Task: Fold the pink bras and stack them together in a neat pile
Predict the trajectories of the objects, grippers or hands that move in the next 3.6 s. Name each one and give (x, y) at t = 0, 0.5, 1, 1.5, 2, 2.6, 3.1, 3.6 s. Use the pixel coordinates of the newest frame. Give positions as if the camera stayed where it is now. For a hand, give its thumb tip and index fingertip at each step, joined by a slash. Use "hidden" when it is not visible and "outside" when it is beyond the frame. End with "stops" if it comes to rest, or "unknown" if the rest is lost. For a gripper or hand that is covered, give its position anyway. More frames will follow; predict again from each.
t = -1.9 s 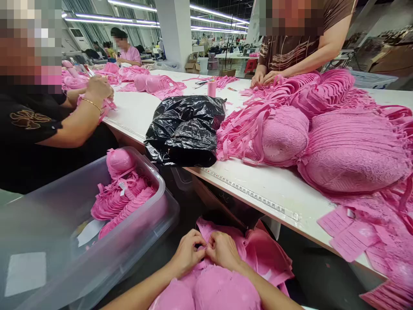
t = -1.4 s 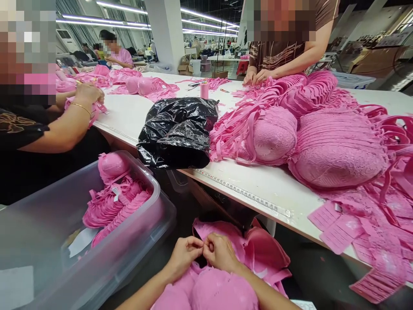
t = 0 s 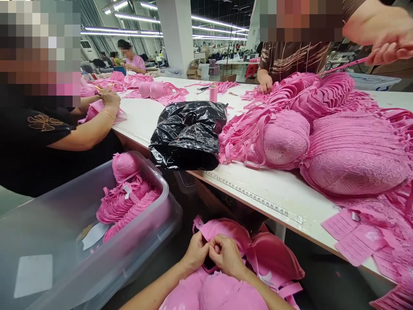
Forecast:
pink bra: (240, 243) (233, 239) (235, 238) (236, 241) (233, 239) (222, 245) stops
left hand: (212, 244)/(214, 236) (213, 241)/(209, 239) (213, 247)/(212, 240) (216, 250)/(212, 243) (210, 249)/(204, 244) (212, 246)/(206, 242) (208, 248)/(206, 238) (209, 243)/(209, 238)
right hand: (214, 248)/(214, 255) (220, 252)/(217, 254) (223, 248)/(221, 252) (216, 261)/(216, 265) (219, 253)/(217, 261) (229, 244)/(227, 245) (234, 238)/(230, 239) (230, 237)/(229, 234)

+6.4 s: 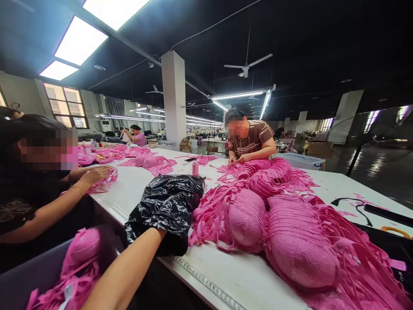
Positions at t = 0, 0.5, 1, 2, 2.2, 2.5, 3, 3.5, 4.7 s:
pink oval foam pad: hidden (155, 303) outside outside outside outside outside outside outside

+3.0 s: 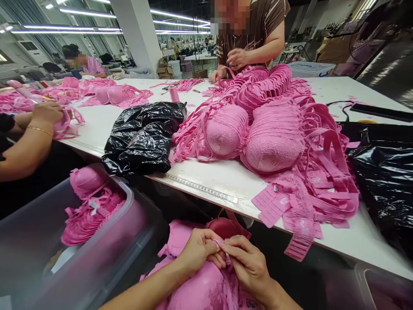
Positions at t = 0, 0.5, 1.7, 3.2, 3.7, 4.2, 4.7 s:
pink bra: (192, 228) (192, 228) (224, 226) (216, 229) stops
pink oval foam pad: (223, 246) (225, 254) (250, 247) (252, 251) hidden hidden hidden
left hand: (226, 245)/(224, 245) (229, 248)/(227, 253) (234, 243)/(233, 250) (243, 247)/(244, 248) (239, 250)/(245, 251) (238, 249)/(244, 250) (234, 245)/(239, 244)
right hand: (232, 252)/(219, 247) (234, 261)/(222, 252) (254, 250)/(247, 246) (265, 257)/(255, 251) (258, 259)/(249, 260) (254, 255)/(244, 252) (244, 245)/(239, 242)

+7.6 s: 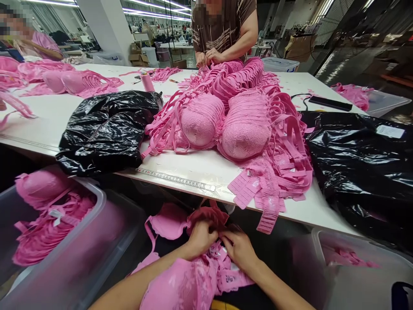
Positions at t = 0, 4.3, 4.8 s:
left hand: (212, 232)/(217, 234) (225, 250)/(220, 242) unknown

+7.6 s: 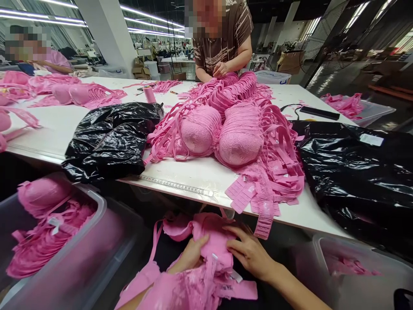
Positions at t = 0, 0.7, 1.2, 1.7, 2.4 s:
pink bra: (203, 231) (201, 231) (202, 236) (203, 236) (175, 243)
left hand: (211, 234)/(212, 232) (209, 230)/(213, 230) (210, 236)/(207, 225) (212, 238)/(207, 234) (162, 260)/(174, 233)
right hand: (233, 247)/(228, 254) (229, 242)/(224, 247) (231, 261)/(227, 261) (227, 243)/(222, 236) (193, 241)/(192, 243)

